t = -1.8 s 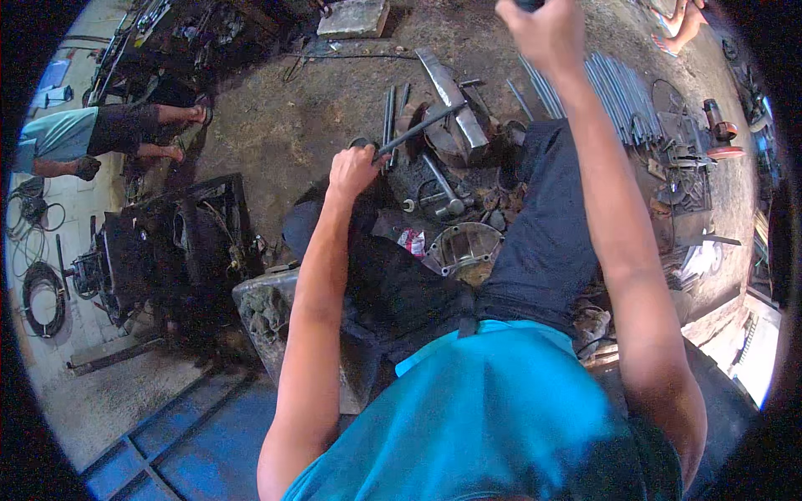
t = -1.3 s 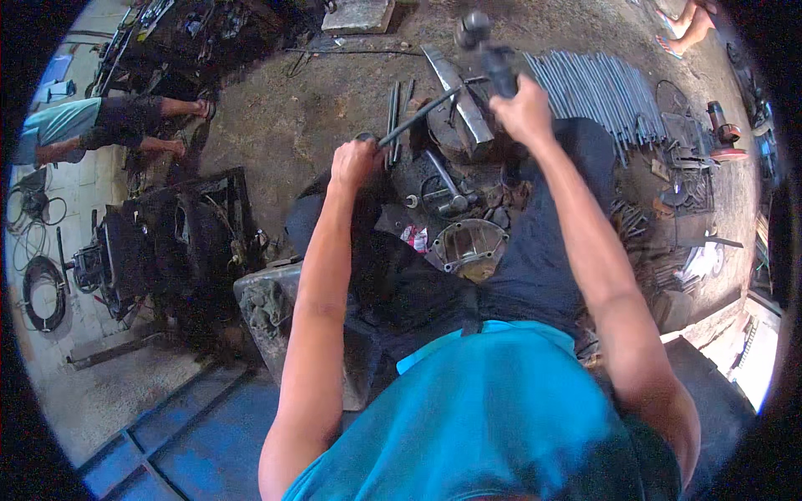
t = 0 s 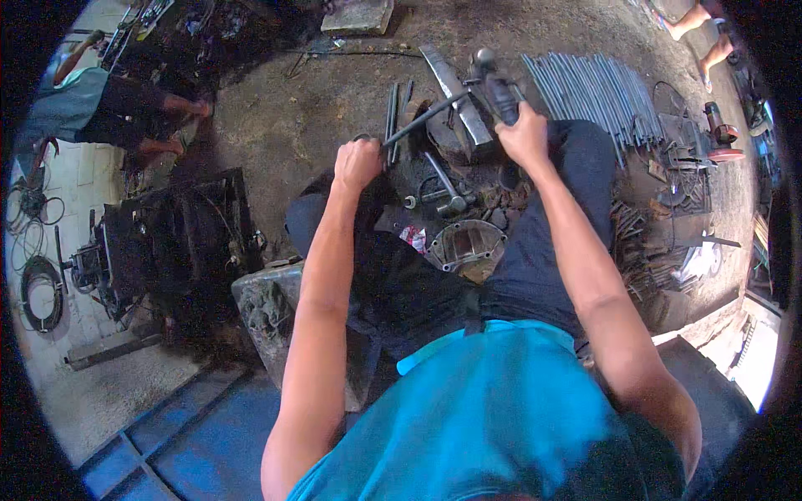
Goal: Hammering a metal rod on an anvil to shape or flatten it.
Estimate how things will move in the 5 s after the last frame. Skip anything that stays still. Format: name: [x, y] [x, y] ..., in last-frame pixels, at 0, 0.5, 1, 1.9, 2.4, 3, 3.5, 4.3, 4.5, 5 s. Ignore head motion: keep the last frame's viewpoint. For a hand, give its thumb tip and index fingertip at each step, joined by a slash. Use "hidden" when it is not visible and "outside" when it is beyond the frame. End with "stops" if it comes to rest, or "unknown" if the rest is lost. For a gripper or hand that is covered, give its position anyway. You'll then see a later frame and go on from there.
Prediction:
ball-peen hammer with black grip: [497, 93] [523, 28] [516, 52] [505, 90] outside [526, 12] [505, 85] [516, 7] [527, 23] outside
right hand: [501, 121]/[516, 115] [495, 56]/[509, 63] outside [507, 109]/[520, 90] outside/[549, 18] [515, 45]/[527, 47] [501, 120]/[506, 124] [507, 34]/[514, 37] outside [517, 4]/[527, 15]

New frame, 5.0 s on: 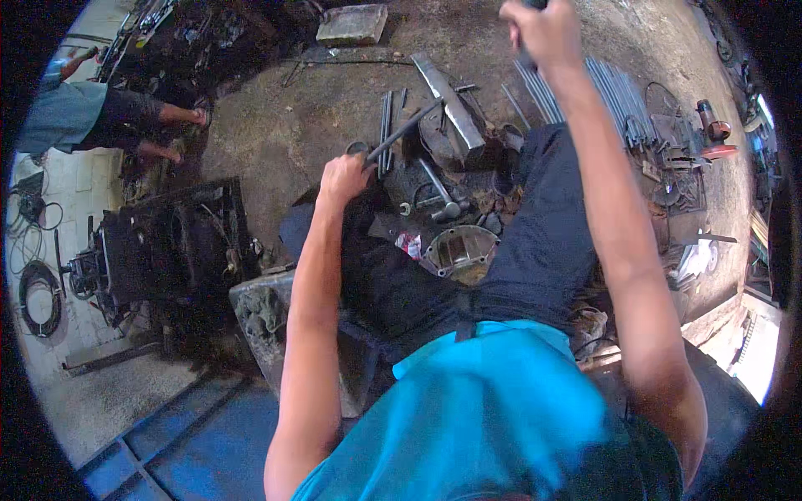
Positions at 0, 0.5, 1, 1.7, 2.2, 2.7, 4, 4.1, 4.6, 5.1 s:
dark metal rod: [396, 135] [401, 133] [407, 140] [411, 138] [413, 137] [406, 136] [412, 142] [413, 142] [417, 139] [420, 139]
ball-peen hammer with black grip: [533, 5] [482, 118] [498, 38] [520, 55] [519, 12] [499, 42] [493, 115] [499, 75] [509, 89] [551, 12]
left hand: [375, 166]/[358, 167] [379, 169]/[363, 168] [381, 169]/[370, 168] [383, 166]/[370, 166] [385, 163]/[369, 163] [382, 164]/[368, 157] [382, 162]/[373, 169] [381, 166]/[370, 175] [392, 160]/[374, 170] [392, 160]/[370, 173]
right hand: [501, 11]/[511, 21] [481, 144]/[489, 137] [471, 66]/[488, 68] [494, 76]/[502, 78] outside/[528, 19] [492, 80]/[499, 88] [487, 140]/[493, 136] [492, 111]/[499, 117] [499, 112]/[509, 95] outside

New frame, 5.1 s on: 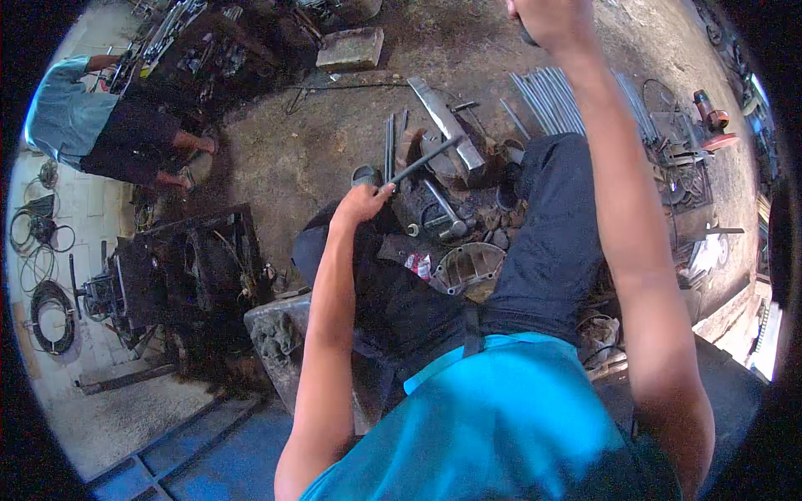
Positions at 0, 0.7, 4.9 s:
dark metal rod: [419, 164] [420, 162] [397, 152]
ball-peen hammer with black grip: [525, 30] [528, 28] [485, 142]
left hand: [392, 186]/[373, 201] [396, 182]/[378, 198] [373, 181]/[366, 208]
right hand: outside outside [478, 173]/[482, 175]

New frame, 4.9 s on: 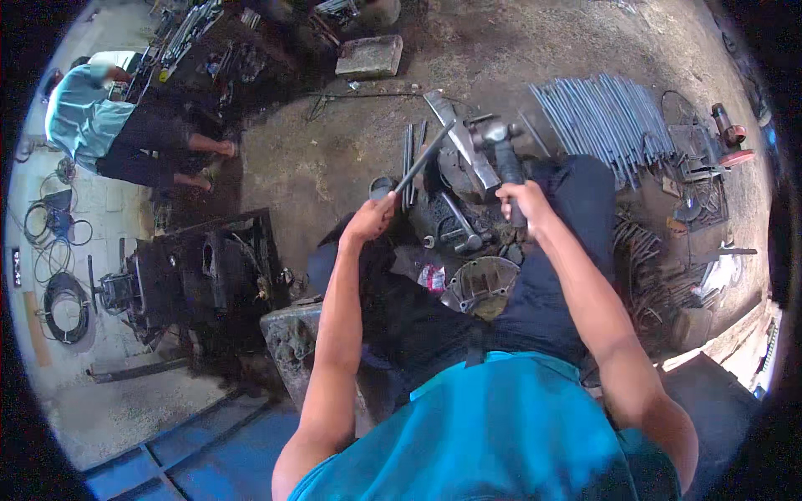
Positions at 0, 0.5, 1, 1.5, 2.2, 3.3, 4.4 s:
dark metal rod: [417, 165] [417, 181] [394, 207] [398, 209] [417, 214] [421, 207] [424, 185]
ball-peen hammer with black grip: [506, 160] [498, 179] [496, 172] stops
left hand: [393, 193]/[385, 219] [389, 230]/[398, 262] [390, 261]/[395, 297] [387, 266]/[403, 295] [401, 226]/[391, 235] [392, 210]/[382, 214] [410, 208]/[398, 205]

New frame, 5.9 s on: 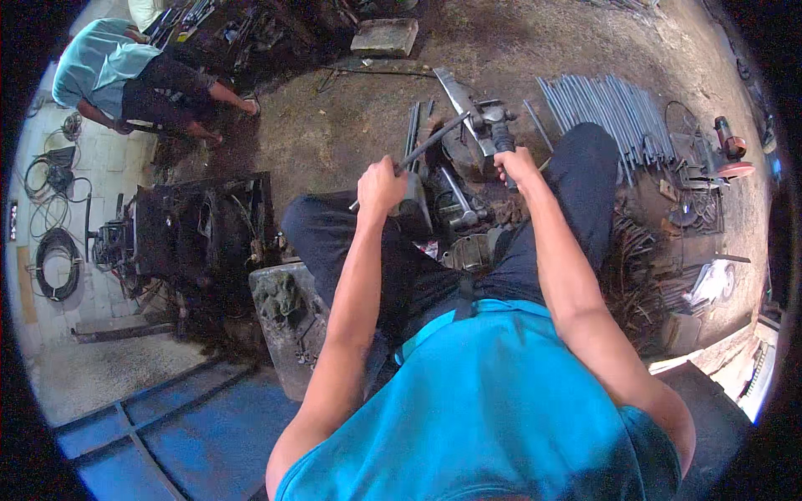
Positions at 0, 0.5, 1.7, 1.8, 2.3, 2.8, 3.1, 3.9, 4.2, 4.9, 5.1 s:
dark metal rod: [411, 158] [425, 157] [442, 162] [440, 160] [443, 164] [444, 162] [444, 160] [438, 159] stops
ball-peen hammer with black grip: [501, 135] [502, 141] [499, 152] [498, 150] [504, 84] [507, 126] [506, 55] [494, 99] [491, 113] [483, 106] [487, 77]
left hand: [404, 171]/[391, 168] [418, 170]/[402, 171] [434, 176]/[423, 189] [433, 176]/[423, 189] [433, 181]/[422, 196] [432, 178]/[421, 193] [431, 178]/[419, 193] [425, 176]/[412, 188] stops
right hand: [496, 161]/[497, 163] [509, 172]/[522, 153] [501, 174]/[509, 166] [502, 172]/[511, 160] [499, 110]/[510, 98] [511, 145]/[521, 136] [502, 82]/[512, 71] [496, 123]/[502, 104] [501, 134]/[510, 124] [494, 128]/[503, 115] [485, 102]/[496, 90]

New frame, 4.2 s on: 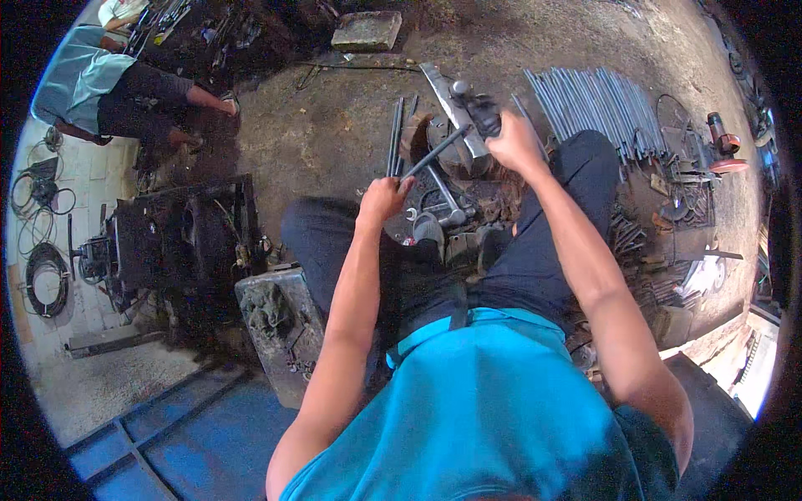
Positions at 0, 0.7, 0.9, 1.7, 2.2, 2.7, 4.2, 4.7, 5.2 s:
ball-peen hammer with black grip: [481, 113] [473, 106] [478, 76] [511, 36] [472, 84] [493, 49] [515, 50] [523, 29] [503, 73]
right hand: [492, 135]/[501, 124] [485, 129]/[494, 115] [475, 103]/[487, 90] [483, 62]/[494, 59] [476, 112]/[485, 93] [495, 80]/[508, 68] [492, 3]/[512, 12] [513, 54]/[531, 57] [510, 99]/[521, 93]

